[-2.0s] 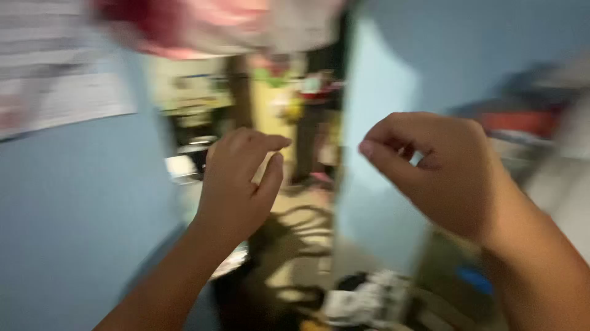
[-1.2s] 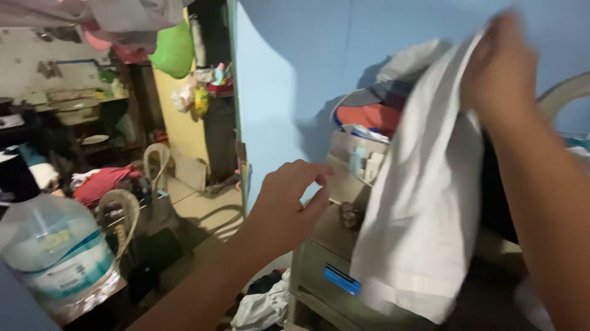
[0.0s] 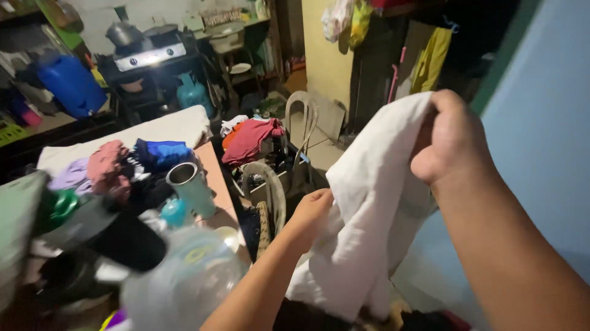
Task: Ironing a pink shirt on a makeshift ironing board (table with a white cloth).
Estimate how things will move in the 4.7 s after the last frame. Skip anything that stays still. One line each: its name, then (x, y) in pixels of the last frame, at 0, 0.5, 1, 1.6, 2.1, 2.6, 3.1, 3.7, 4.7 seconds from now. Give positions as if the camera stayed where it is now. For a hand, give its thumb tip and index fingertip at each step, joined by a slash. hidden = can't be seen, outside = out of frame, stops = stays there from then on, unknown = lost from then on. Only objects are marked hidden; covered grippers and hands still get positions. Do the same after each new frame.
white garment with a yellowish stain: (369, 207) (360, 123) (274, 92) (269, 126) (269, 126) (251, 131) stops
left hand: (336, 190)/(346, 198) (346, 144)/(340, 146) (253, 91)/(250, 83) (274, 121)/(265, 120) (258, 118)/(247, 120) (235, 123)/(230, 127) (211, 106)/(205, 106) (165, 116)/(158, 117) (138, 141)/(141, 145)
right hand: (428, 93)/(409, 95) (383, 72)/(373, 72) (304, 81)/(300, 82) (290, 79)/(288, 82) (276, 74)/(272, 76) (235, 67)/(232, 69) (205, 61)/(201, 63) (143, 75)/(141, 78) (89, 131)/(90, 136)

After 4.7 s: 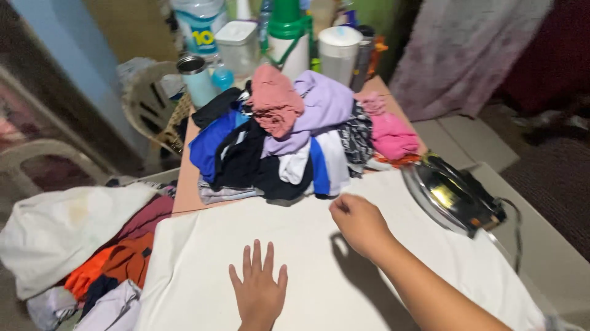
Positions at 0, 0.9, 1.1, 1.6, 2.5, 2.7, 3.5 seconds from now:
dusty pink button-up shirt: (275, 99) (273, 92) (308, 66) (372, 191) (409, 249) (397, 291) (318, 275)
left hand: (284, 269)/(270, 241) (279, 268)/(267, 251) (272, 269)/(261, 253) (368, 222)/(338, 207) (301, 276)/(305, 260) outside/(317, 326) (279, 300)/(267, 270)
right hand: (334, 208)/(335, 208) (296, 68)/(299, 67) (332, 20)/(329, 18) (368, 124)/(372, 123) (469, 202)/(458, 186) (500, 226)/(484, 216) (378, 253)/(351, 225)

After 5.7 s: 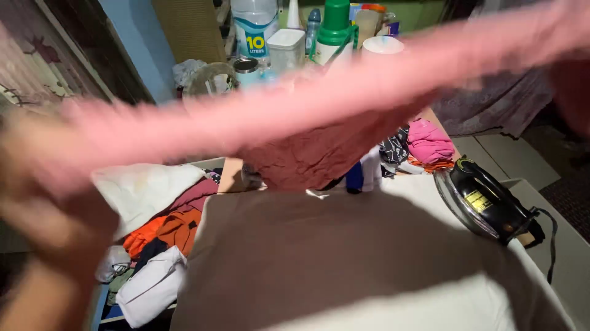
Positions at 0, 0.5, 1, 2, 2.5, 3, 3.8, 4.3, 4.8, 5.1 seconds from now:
dusty pink button-up shirt: (309, 120) (329, 266) (335, 261) (357, 258) (348, 248) (342, 248) (357, 207) (343, 222) (344, 224) (339, 216)
right hand: (562, 46)/(549, 50) (462, 272)/(453, 268) (463, 277)/(456, 277) (466, 306)/(464, 289) (463, 259)/(478, 246) unknown

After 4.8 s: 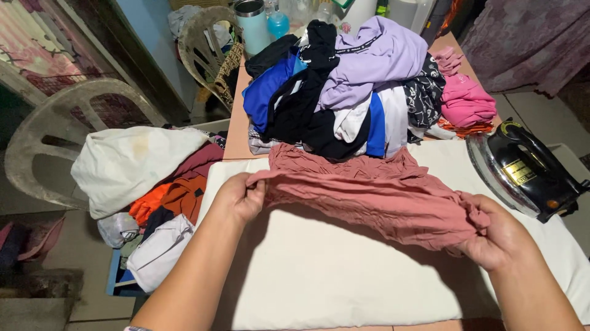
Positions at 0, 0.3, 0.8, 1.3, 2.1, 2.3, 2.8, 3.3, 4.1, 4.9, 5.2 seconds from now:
dusty pink button-up shirt: (360, 198) (357, 193) (336, 238) (344, 239) (341, 250) (342, 253) (371, 246) (361, 246) (359, 233) (360, 229) (365, 230)
left hand: (253, 176)/(257, 173) (247, 169)/(259, 157) (206, 242)/(201, 228) (295, 235)/(299, 227) (290, 293)/(281, 283) (315, 211)/(314, 205) (300, 156)/(295, 155) (341, 183)/(346, 163) (482, 241)/(485, 229) (468, 170)/(471, 168) (459, 175)/(465, 176)
right hand: (466, 199)/(447, 198) (483, 208)/(492, 221) (366, 317)/(364, 308) (468, 249)/(480, 226) (502, 237)/(502, 233) (503, 243)/(495, 239) (540, 253)/(538, 251) (502, 250)/(501, 240) (500, 258)/(500, 245) (481, 253)/(486, 248) (503, 234)/(495, 229)

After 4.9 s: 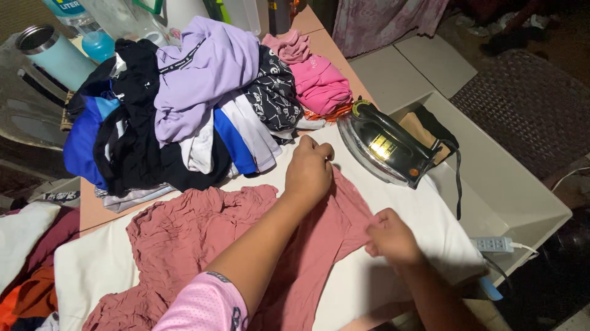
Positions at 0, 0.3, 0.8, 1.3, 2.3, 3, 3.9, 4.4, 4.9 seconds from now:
dusty pink button-up shirt: (244, 257) (248, 258) (250, 258) (247, 257) (243, 257) (249, 257) (254, 258) (259, 258) (258, 260)
left hand: (326, 162)/(329, 159) (325, 167)/(331, 165) (331, 199)/(333, 193) (318, 189)/(319, 181) (342, 219)/(345, 216) (327, 206)/(331, 209) (321, 189)/(327, 194) (311, 186)/(320, 185) (309, 192)/(324, 166)
right hand: (370, 232)/(375, 223) (376, 212)/(371, 208) (370, 214)/(355, 206) (346, 233)/(345, 231) (365, 218)/(345, 210) (366, 224)/(351, 222) (366, 233)/(351, 230) (384, 224)/(367, 219) (364, 232)/(361, 213)

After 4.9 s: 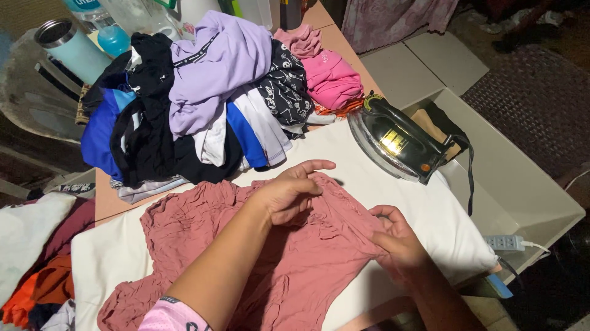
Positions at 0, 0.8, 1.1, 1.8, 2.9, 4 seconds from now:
dusty pink button-up shirt: (267, 257) (265, 260) (274, 260) (280, 252) (285, 245) (273, 245)
left hand: (319, 191)/(334, 164) (328, 167)/(326, 159) (333, 164)/(339, 168) (346, 176)/(346, 175) (356, 168)/(350, 164) (265, 171)/(253, 162)
right hand: (374, 232)/(371, 212) (369, 262)/(360, 234) (390, 246)/(387, 226) (381, 251)/(389, 257) (386, 187)/(396, 170) (365, 234)/(382, 232)

